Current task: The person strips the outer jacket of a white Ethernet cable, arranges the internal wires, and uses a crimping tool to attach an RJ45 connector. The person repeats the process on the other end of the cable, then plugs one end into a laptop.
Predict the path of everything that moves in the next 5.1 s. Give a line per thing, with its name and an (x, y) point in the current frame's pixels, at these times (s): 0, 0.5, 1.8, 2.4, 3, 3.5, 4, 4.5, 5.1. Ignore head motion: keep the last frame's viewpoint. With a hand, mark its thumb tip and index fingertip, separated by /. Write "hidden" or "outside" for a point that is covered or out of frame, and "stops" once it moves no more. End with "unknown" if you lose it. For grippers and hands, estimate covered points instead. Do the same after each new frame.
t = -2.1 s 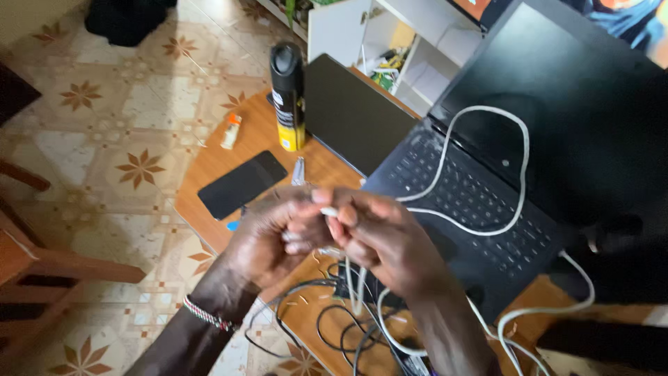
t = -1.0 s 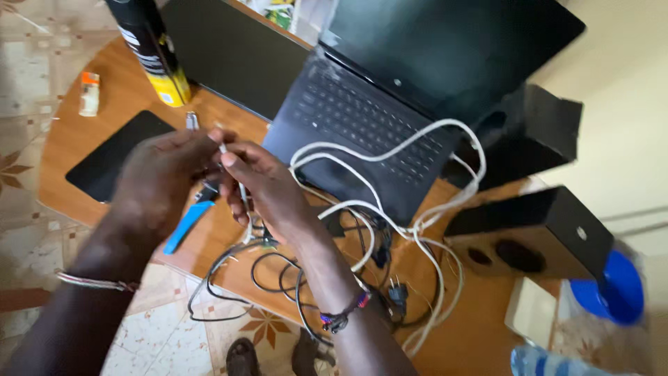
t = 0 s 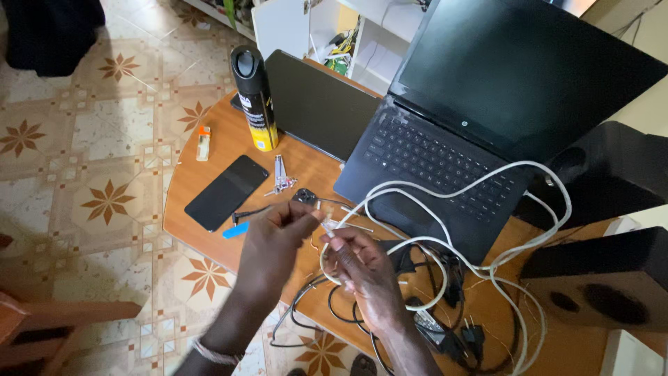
blue-handled crimping tool: (250, 222) (250, 222) (250, 222) (250, 222) (250, 222) (250, 222) (250, 222) (250, 222) (286, 225)
left hand: (314, 220)/(315, 227) (324, 241)/(332, 236) (328, 239)/(325, 240) (332, 213)/(339, 218) (320, 214)/(332, 221) (346, 243)/(343, 230) (339, 259)/(341, 247) (345, 255)/(343, 250) (280, 276)/(241, 226)
right hand: (338, 241)/(326, 239) (341, 260)/(324, 264) (365, 242)/(346, 243) (365, 237)/(351, 249) (369, 237)/(353, 248) (358, 241)/(344, 244) (358, 234)/(351, 236) (345, 227)/(346, 233) (364, 231)/(357, 226)

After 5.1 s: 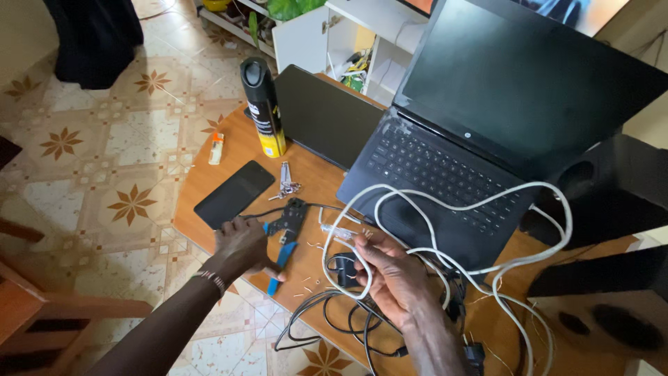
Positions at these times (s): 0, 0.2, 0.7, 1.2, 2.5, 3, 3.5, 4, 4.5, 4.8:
white Ethernet cable: (428, 198) (430, 198) (429, 199) (432, 198) (433, 200) (434, 199) (427, 196) (435, 195) (455, 200) (458, 192)
blue-handled crimping tool: (286, 230) (289, 236) (274, 193) (364, 298) (373, 280) (371, 273) (273, 211) (263, 244) stops
left hand: (282, 282)/(248, 231) (288, 270)/(258, 262) (293, 249)/(281, 233) (338, 294)/(349, 225) (339, 287)/(348, 240) (330, 279)/(341, 245) (285, 241)/(255, 216) (304, 206)/(312, 216) (347, 187)/(341, 188) (290, 143)/(321, 174)
right hand: (363, 240)/(357, 236) (369, 246)/(367, 246) (373, 250)/(378, 249) (390, 259)/(386, 248) (387, 273)/(380, 251) (381, 269)/(381, 252) (387, 237)/(380, 229) (360, 240)/(360, 202) (355, 219)/(346, 212) (379, 207)/(365, 196)

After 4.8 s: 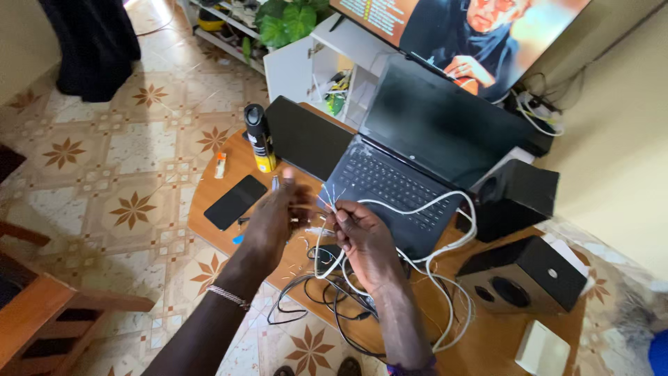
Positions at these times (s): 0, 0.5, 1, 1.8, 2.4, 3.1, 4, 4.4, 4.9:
white Ethernet cable: (388, 206) (402, 213) (411, 209) (412, 200) (404, 206) (400, 207) (424, 210) (427, 210) (430, 214)
left hand: (288, 178)/(307, 194) (324, 187)/(313, 189) (314, 161)/(307, 176) (318, 158)/(323, 165) (300, 154)/(304, 157) (287, 158)/(286, 185) (337, 192)/(326, 201) (336, 200)/(321, 209) (337, 203)/(331, 204)
right hand: (342, 215)/(334, 208) (343, 202)/(341, 199) (325, 178)/(326, 177) (328, 162)/(326, 167) (320, 154)/(319, 160) (307, 171)/(309, 174) (344, 195)/(340, 196) (350, 199)/(346, 199) (353, 202)/(349, 200)

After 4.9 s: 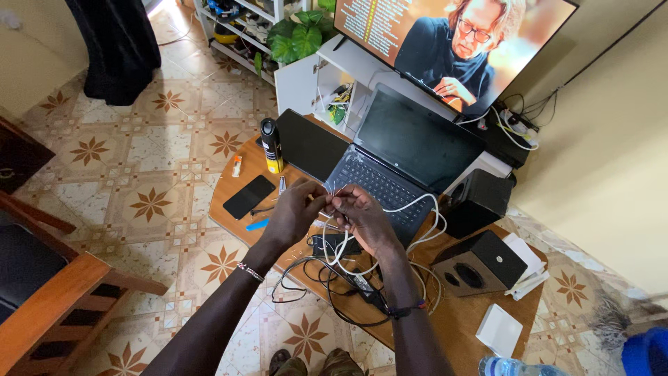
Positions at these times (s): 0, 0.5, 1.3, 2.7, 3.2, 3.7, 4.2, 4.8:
white Ethernet cable: (395, 211) (399, 208) (384, 206) (370, 205) stops
left hand: (325, 201)/(321, 202) (302, 187)/(300, 177) (310, 180)/(309, 182) (291, 202)/(286, 207) (307, 202)/(308, 205) (310, 216)/(306, 223) (307, 229)/(306, 231) (300, 228)/(288, 242)
right hand: (336, 200)/(334, 199) (342, 204)/(343, 202) (315, 185)/(314, 184) (304, 204)/(304, 209) (311, 209)/(311, 211) (320, 221)/(320, 224) (310, 240)/(314, 241) (310, 246)/(312, 245)

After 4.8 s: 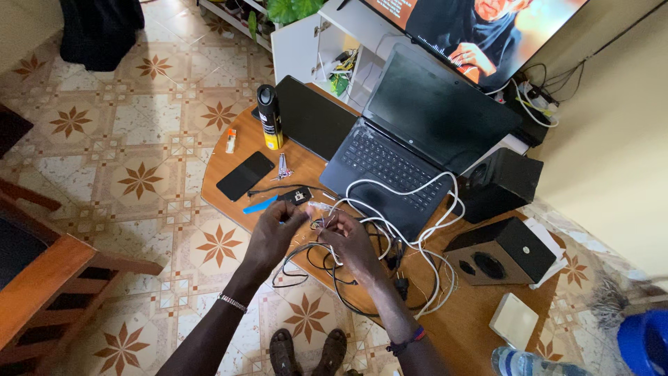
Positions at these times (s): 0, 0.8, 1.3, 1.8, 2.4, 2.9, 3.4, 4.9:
white Ethernet cable: (388, 188) (392, 187) (391, 187) (390, 185) (383, 181) (381, 180) (388, 184) (402, 205)
left hand: (308, 212)/(295, 227) (319, 222)/(315, 220) (318, 216)/(315, 215) (319, 204)/(311, 202) (311, 214)/(307, 215) (292, 197)/(298, 187) (312, 191)/(312, 183) (309, 198)/(310, 199)
right hand: (319, 232)/(321, 230) (319, 233)/(321, 232) (330, 225)/(332, 225) (329, 221)/(329, 221) (318, 223)/(324, 223) (328, 225)/(331, 223) (330, 217)/(334, 217) (320, 206)/(323, 205)

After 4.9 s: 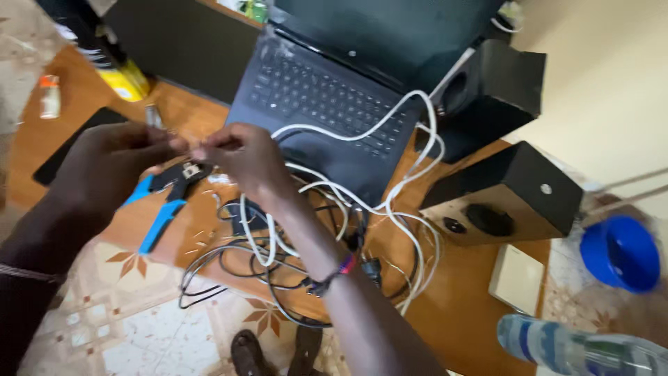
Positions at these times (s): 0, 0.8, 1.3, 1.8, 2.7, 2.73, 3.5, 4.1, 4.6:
white Ethernet cable: (334, 136) (292, 123) (282, 122) (280, 124) (286, 124) (286, 124) (285, 121) (291, 122) (292, 121)
left hand: (173, 147)/(181, 149) (163, 164)/(157, 183) (180, 219)/(175, 223) (159, 218)/(159, 229) (180, 203)/(181, 205) (181, 204)/(185, 210) (183, 232)/(195, 230) (187, 211)/(189, 204) (186, 198)/(195, 187)
right hand: (198, 158)/(207, 156) (211, 219)/(217, 207) (202, 234)/(204, 222) (186, 233)/(195, 229) (202, 230)/(201, 224) (203, 233)/(203, 226) (213, 233)/(219, 224) (200, 221)/(219, 212) (209, 199)/(213, 192)

